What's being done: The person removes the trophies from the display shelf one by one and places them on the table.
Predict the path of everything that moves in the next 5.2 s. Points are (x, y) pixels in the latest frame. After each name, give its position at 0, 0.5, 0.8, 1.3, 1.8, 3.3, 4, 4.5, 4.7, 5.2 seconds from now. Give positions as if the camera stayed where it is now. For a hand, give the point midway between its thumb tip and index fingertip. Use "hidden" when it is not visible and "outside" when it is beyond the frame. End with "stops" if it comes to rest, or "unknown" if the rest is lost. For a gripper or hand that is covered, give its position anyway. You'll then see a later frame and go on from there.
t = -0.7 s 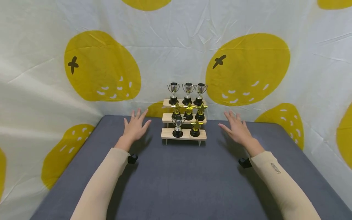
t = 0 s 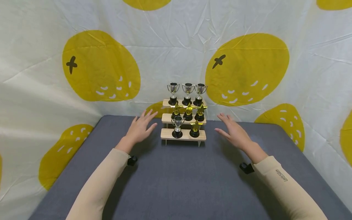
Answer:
gold star trophy: (195, 129) (195, 129) (195, 129) (195, 129) (195, 129) (197, 130) (193, 134) (185, 141) (181, 144) (172, 152)
left hand: (160, 118) (164, 120) (165, 122) (166, 124) unknown
right hand: (221, 123) (215, 126) (210, 127) (205, 125) (200, 125) (202, 125) (198, 130) (190, 136) (186, 140) (176, 149)

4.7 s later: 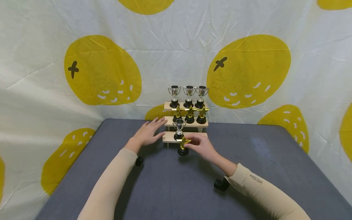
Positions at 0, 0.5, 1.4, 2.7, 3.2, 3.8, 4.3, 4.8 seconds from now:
gold star trophy: (183, 147) (174, 156) (166, 159) stops
right hand: (188, 142) (178, 152) (169, 155) (168, 158) (170, 157) (183, 151) (194, 139) (192, 133)

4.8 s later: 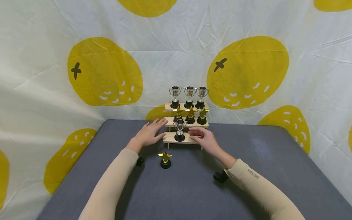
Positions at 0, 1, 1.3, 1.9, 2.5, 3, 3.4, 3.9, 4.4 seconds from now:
silver cup trophy: (180, 131) (180, 131) (179, 130) (179, 131) (181, 131) (184, 132) (185, 135) (189, 139) (189, 144)
right hand: (193, 134) (184, 131) (183, 132) (183, 133) (185, 133) (188, 135) (189, 139) (193, 143) (193, 148)

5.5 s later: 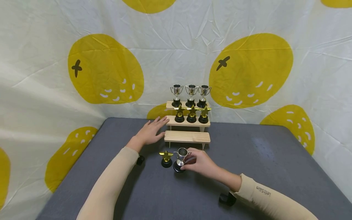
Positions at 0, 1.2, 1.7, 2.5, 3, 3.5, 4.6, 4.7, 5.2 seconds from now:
silver cup trophy: (180, 160) (162, 181) (160, 178) stops
right hand: (184, 165) (166, 184) (164, 182) (164, 182) (165, 181) (170, 174) (190, 145) (193, 142) (204, 129)

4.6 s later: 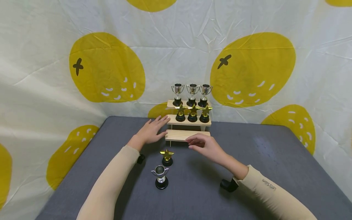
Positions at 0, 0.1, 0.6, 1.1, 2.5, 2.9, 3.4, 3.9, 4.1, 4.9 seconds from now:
gold star trophy: (205, 114) (205, 114) (205, 114) (205, 114) (205, 114) (205, 114) (205, 114) (207, 114) (208, 116) (207, 126)
right hand: (191, 144) (193, 142) (205, 128) (215, 120) (216, 109) (212, 108) (212, 108) (214, 108) (216, 110) (214, 121)

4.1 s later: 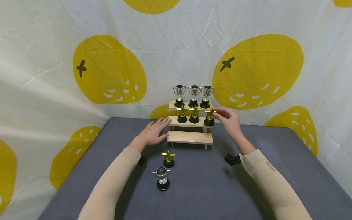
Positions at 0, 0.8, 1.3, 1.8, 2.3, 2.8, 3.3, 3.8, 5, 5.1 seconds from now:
gold star trophy: (210, 117) (208, 127) (203, 133) (197, 139) (191, 146) (187, 152) (185, 156) (185, 159) stops
right hand: (217, 111) (216, 122) (211, 128) (204, 135) (197, 141) (191, 147) (189, 152) (190, 155) stops

